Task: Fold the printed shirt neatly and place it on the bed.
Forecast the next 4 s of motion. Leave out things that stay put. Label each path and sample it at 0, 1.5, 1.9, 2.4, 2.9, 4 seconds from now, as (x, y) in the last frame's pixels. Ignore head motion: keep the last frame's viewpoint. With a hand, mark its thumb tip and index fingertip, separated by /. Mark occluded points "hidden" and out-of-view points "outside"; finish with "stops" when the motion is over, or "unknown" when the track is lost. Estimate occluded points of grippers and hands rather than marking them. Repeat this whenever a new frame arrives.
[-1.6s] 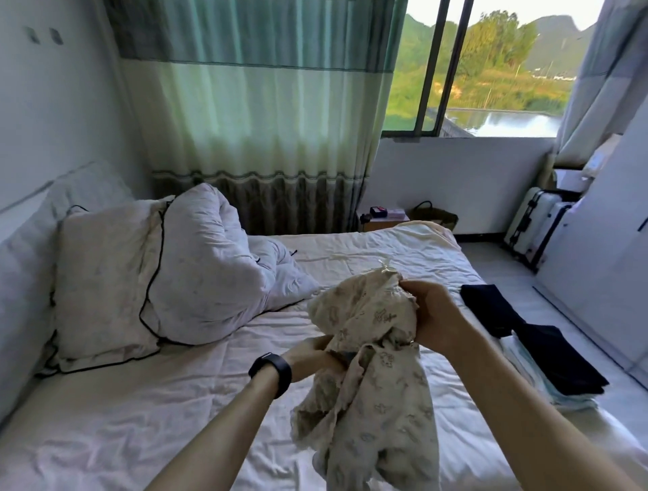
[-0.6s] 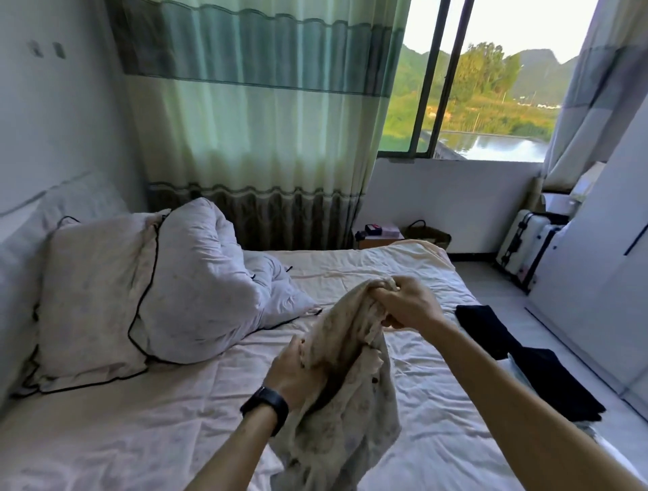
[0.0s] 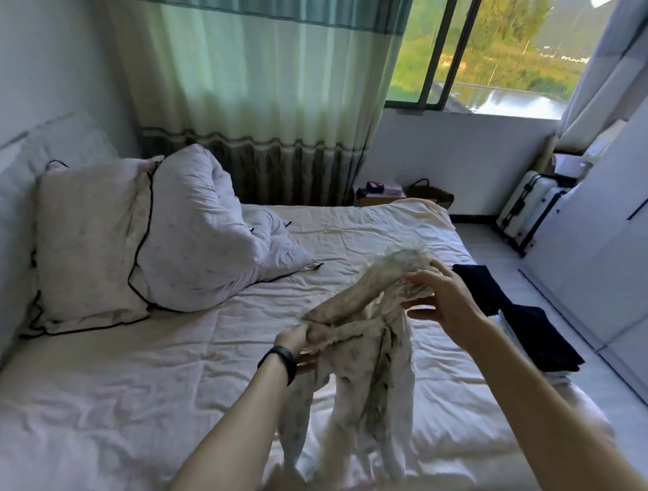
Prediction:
pale printed button-up shirt: (359, 349) (306, 371) (283, 359) (304, 423) outside outside
left hand: (311, 329)/(316, 333) (239, 274)/(232, 291) (255, 226)/(192, 251) (179, 296)/(187, 292) (175, 438)/(132, 422) (91, 401)/(117, 376)
right hand: (403, 277)/(403, 270) (378, 305)/(369, 317) (389, 261)/(415, 307) (392, 332)/(405, 341) (401, 414)/(417, 402) (355, 388)/(367, 389)

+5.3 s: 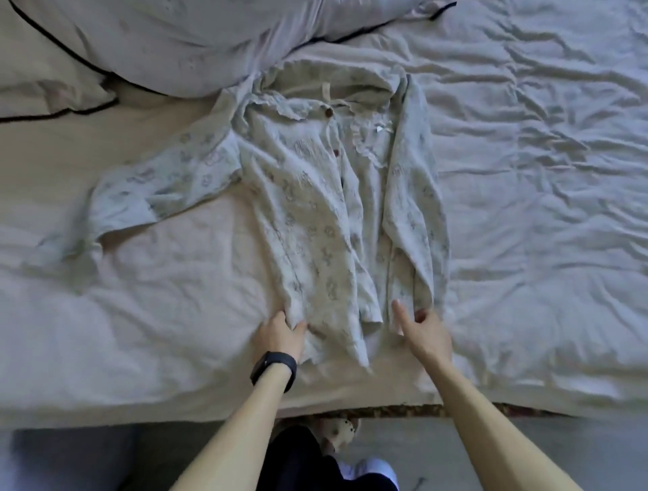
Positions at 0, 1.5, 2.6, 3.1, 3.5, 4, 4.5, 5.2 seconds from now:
pale printed button-up shirt: (329, 208) (333, 281) (331, 289) (331, 286) (333, 291) (332, 285) (331, 289) (329, 260)
left hand: (304, 316)/(291, 330) (197, 400)/(201, 387) (192, 449)/(198, 418) (308, 397)/(309, 384) (319, 430)/(314, 409) (327, 395)/(331, 375) (376, 316)/(369, 300) (396, 243)/(381, 211)
right hand: (394, 303)/(406, 322) (477, 402)/(470, 390) (466, 424)/(469, 415) (376, 392)/(373, 396) (357, 448)/(359, 445) (432, 411)/(435, 416) (442, 305)/(464, 296) (581, 260)/(581, 253)

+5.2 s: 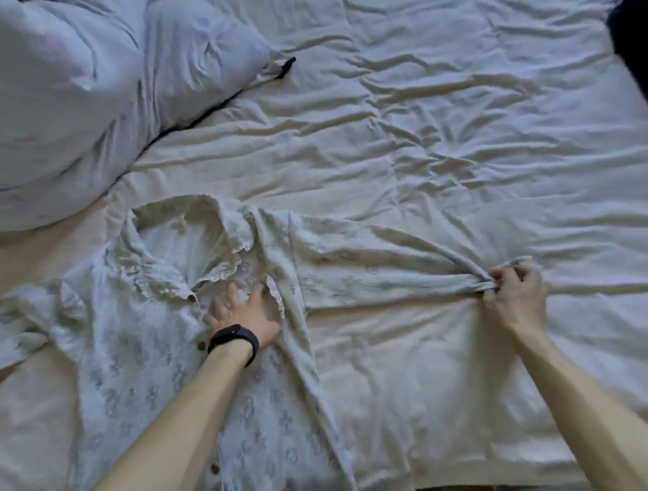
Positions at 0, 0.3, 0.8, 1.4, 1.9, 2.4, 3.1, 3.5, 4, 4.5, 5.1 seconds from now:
pale printed button-up shirt: (177, 370) (208, 342) (283, 273) (302, 262) (279, 316) (248, 334) (146, 419) (190, 392) (199, 367) (213, 346) (210, 351)
left hand: (275, 321)/(259, 285) (351, 247)/(349, 217) (468, 216)/(455, 224) (471, 196)/(462, 198) (402, 245)/(381, 216) (397, 258)/(373, 226) (108, 461)/(127, 448) (98, 469)/(85, 450) (257, 218)/(249, 211) (289, 212)/(278, 220) (254, 248)/(259, 229)
right hand: (490, 293)/(493, 282) (503, 273)/(521, 254) (557, 231)/(549, 238) (542, 225)/(548, 231) (543, 245)/(547, 250) (531, 234)/(531, 235) outside/(269, 448) (254, 424)/(267, 415) (296, 294)/(278, 313) (298, 306)/(298, 314) (290, 311)/(299, 315)

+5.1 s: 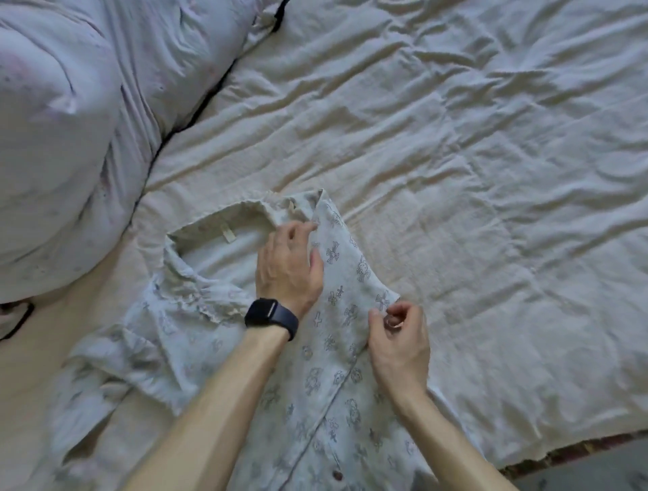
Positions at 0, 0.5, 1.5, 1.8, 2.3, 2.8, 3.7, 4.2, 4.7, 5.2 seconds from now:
pale printed button-up shirt: (304, 375) (295, 373) (173, 482) (152, 480) (147, 467) (139, 488) outside (308, 412) (307, 419) (279, 417)
left hand: (313, 249)/(311, 225) (304, 442)/(287, 400) (28, 469)/(48, 477) (26, 465)/(38, 468) outside outside outside (243, 450)/(215, 415) (216, 441)/(190, 419) (176, 413)/(177, 399)
right hand: (373, 308)/(386, 310) (297, 292)/(313, 247) (98, 446)/(93, 401) (73, 411)/(88, 374) (105, 410)/(110, 370) (72, 358)/(80, 347) outside (418, 462)/(434, 464) (431, 464)/(447, 469) (171, 341)/(187, 302)

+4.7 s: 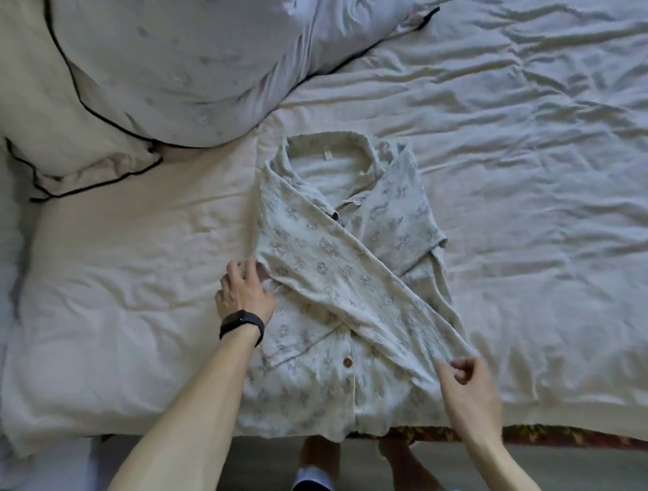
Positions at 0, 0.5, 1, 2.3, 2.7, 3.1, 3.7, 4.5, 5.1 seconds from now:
pale printed button-up shirt: (346, 294) (324, 284) (301, 269) (332, 283) (332, 284) (337, 297) (335, 445) (318, 367) (337, 264)
left hand: (265, 290)/(254, 265) (241, 261)/(245, 253) (226, 263)/(224, 255) (324, 311)/(322, 269) (254, 371)/(219, 359) (257, 420)/(245, 426) outside (176, 371)/(188, 374) (232, 220)/(218, 224)
right hand: (437, 359)/(449, 368) (269, 199)/(286, 182) (235, 190)/(241, 190) (359, 312)/(382, 281) (442, 378)/(489, 374) (464, 413)/(462, 413) outside (495, 368)/(493, 369) (436, 203)/(461, 205)

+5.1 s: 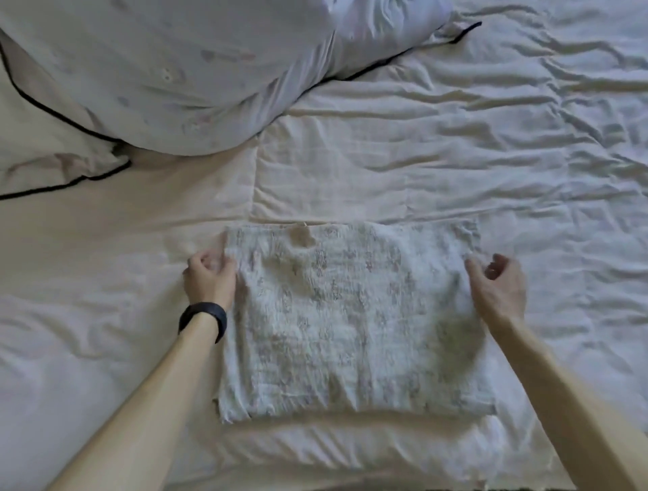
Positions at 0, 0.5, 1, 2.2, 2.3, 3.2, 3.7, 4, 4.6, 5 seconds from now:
pale printed button-up shirt: (354, 319) (360, 320) (356, 316) (354, 315) (355, 318) (366, 363) (360, 347) (370, 348) (386, 358) (369, 353)
left hand: (227, 255)/(207, 255) (324, 233)/(308, 238) (296, 228)/(276, 242) (241, 392)/(248, 402) (234, 398)/(233, 396) (345, 347)/(337, 307) (326, 330)/(313, 291) (361, 372)/(346, 336) (490, 432)/(485, 392) (492, 431)/(492, 396)
right hand: (470, 258)/(492, 259) (379, 241)/(382, 235) (427, 220)/(437, 240) (468, 382)/(462, 390) (479, 382)/(469, 388) (377, 343)/(390, 303) (407, 338)/(415, 297) (472, 363)/(476, 322) (496, 356)/(471, 324) (446, 270)/(434, 242)

